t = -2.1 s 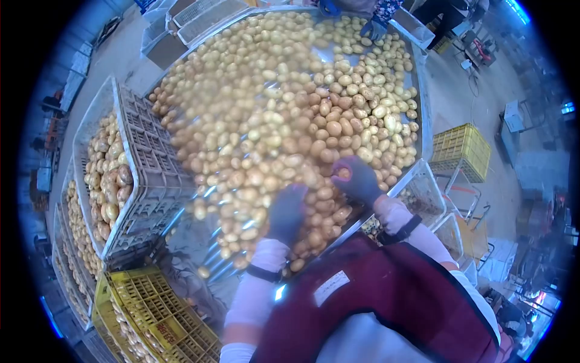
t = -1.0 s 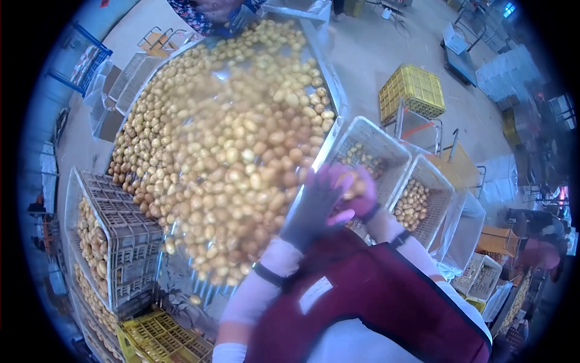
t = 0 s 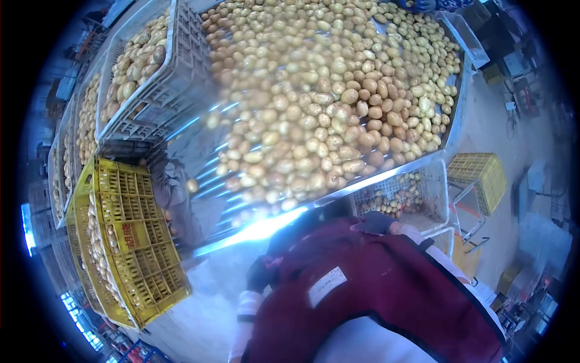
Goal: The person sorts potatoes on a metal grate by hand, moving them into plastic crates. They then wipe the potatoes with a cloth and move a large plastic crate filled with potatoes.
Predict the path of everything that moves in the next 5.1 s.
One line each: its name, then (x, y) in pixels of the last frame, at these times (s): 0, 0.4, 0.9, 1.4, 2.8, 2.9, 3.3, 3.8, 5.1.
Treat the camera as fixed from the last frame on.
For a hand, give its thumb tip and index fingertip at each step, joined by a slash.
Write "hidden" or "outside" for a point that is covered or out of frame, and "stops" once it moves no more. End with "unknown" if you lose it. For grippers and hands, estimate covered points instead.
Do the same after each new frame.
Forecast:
handful of potatoes: hidden hidden hidden hidden (352, 150) (396, 168) hidden hidden hidden
left hand: (278, 261)/(278, 264) (276, 249)/(276, 250) (260, 252)/(259, 248) (284, 185)/(279, 172) (340, 166)/(340, 141) (355, 160)/(355, 132) (356, 121)/(358, 97) (336, 119)/(336, 101) (324, 84)/(324, 74)
right hand: (354, 223)/(363, 224) (341, 211)/(347, 206) (368, 200)/(376, 204) (278, 161)/(268, 154) (363, 144)/(345, 138) (409, 166)/(399, 161) (444, 229)/(457, 228) (392, 125)/(402, 116) (423, 98)/(432, 86)

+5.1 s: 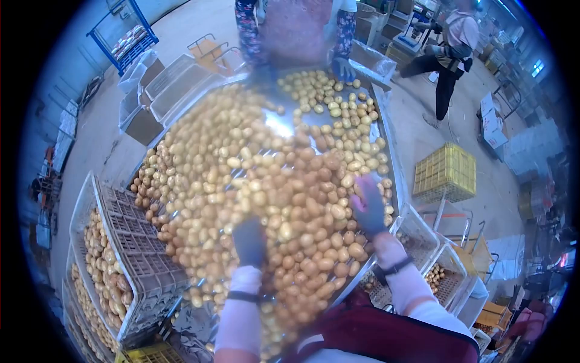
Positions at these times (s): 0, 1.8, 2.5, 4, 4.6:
left hand: (263, 233)/(258, 223) (325, 228)/(321, 216) (281, 260)/(278, 244) (301, 253)/(295, 247) (303, 250)/(303, 243)
right hand: (354, 198)/(357, 180) (425, 254)/(423, 249) (321, 187)/(326, 181) (313, 237)/(314, 226) (303, 219)/(298, 208)

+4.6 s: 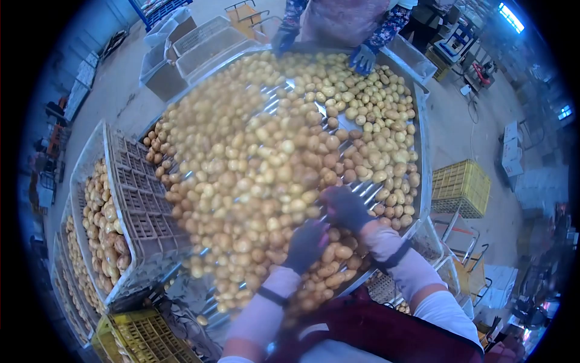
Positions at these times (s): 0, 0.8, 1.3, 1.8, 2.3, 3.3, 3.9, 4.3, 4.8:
left hand: (325, 236)/(326, 228) (388, 299)/(395, 271) (287, 220)/(280, 202) (289, 221)/(283, 204) (289, 223)/(284, 205) (293, 227)/(285, 209) (330, 272)/(325, 252) (279, 253)/(268, 235) (284, 247)/(269, 230)
right hand: (329, 203)/(326, 191) (396, 273)/(380, 270) (441, 268)/(442, 264) (315, 156)/(321, 145) (346, 148)/(346, 124) (437, 248)/(432, 229) (384, 241)/(389, 227) (346, 170)/(342, 158) (333, 162)/(334, 147)

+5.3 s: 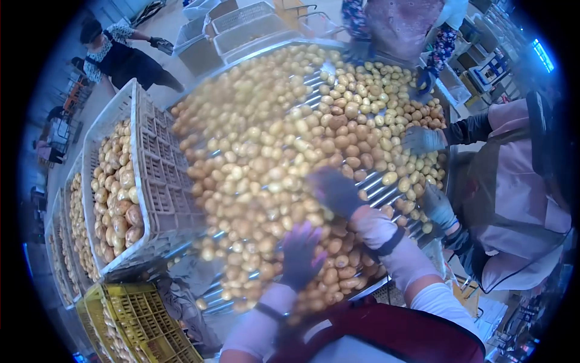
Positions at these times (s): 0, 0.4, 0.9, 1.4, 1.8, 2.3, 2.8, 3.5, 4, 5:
left hand: (324, 255)/(318, 231) (278, 241)/(268, 224) (313, 226)/(304, 204) (261, 267)/(249, 247) (281, 316)/(271, 295) (296, 292)/(285, 271) (302, 287)/(291, 267) (304, 304)/(294, 285) (308, 304)/(298, 282) (285, 302)/(282, 290)
right hand: (316, 186)/(313, 173) (334, 172)/(327, 158) (347, 196)/(343, 179) (428, 312)/(438, 303) (379, 275)/(385, 263) (352, 208)/(356, 210) (350, 246)/(347, 233) (359, 242)/(356, 228) (375, 238)/(378, 222) (365, 183)/(371, 165)

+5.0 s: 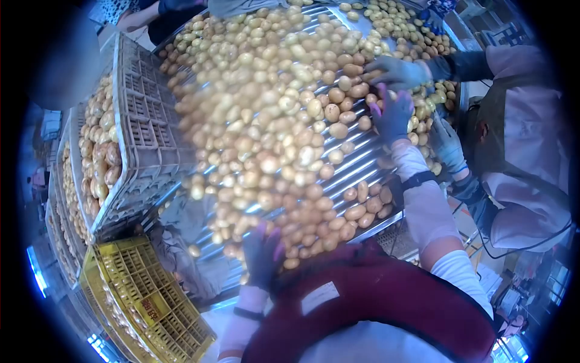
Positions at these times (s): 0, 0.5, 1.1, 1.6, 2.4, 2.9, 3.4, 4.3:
handful of potatoes: hidden hidden hidden hidden hidden hidden (321, 167) (427, 253)
left hand: (280, 243)/(276, 228) (302, 233)/(301, 220) (305, 227)/(305, 219) (286, 250)/(285, 248) (285, 182)/(293, 183) (296, 213)/(311, 217) (269, 218)/(280, 199) (288, 222)/(280, 194)
right hand: (369, 109)/(376, 90) (334, 252)/(332, 232) (439, 256)/(439, 255) (382, 219)/(389, 203) (314, 228)/(311, 218) (266, 151)/(262, 141) (320, 172)/(312, 148) (446, 250)/(432, 238)

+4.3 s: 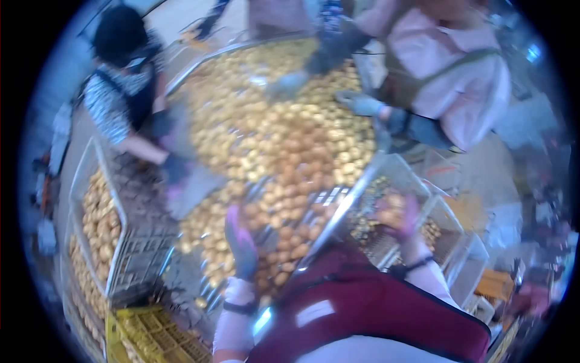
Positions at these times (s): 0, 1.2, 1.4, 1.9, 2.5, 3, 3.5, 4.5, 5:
grey cloth: (185, 292) (185, 292) (185, 292) (185, 292) (185, 292) (185, 292) (185, 292) (187, 279) (211, 251)
left hand: (244, 228)/(232, 210) (252, 234)/(224, 221) (251, 233)/(223, 221) (252, 233)/(224, 222) (246, 205)/(233, 201) (232, 231)/(223, 215) (230, 278)/(203, 274) (187, 251)/(184, 255) (267, 219)/(260, 200)
right hand: (407, 197)/(387, 195) (236, 130)/(231, 115) (229, 174)/(218, 165) (243, 187)/(240, 184) (388, 203)/(391, 189) (277, 205)/(265, 187) (260, 223)/(245, 210) (307, 134)/(313, 119) (277, 110)/(277, 101)

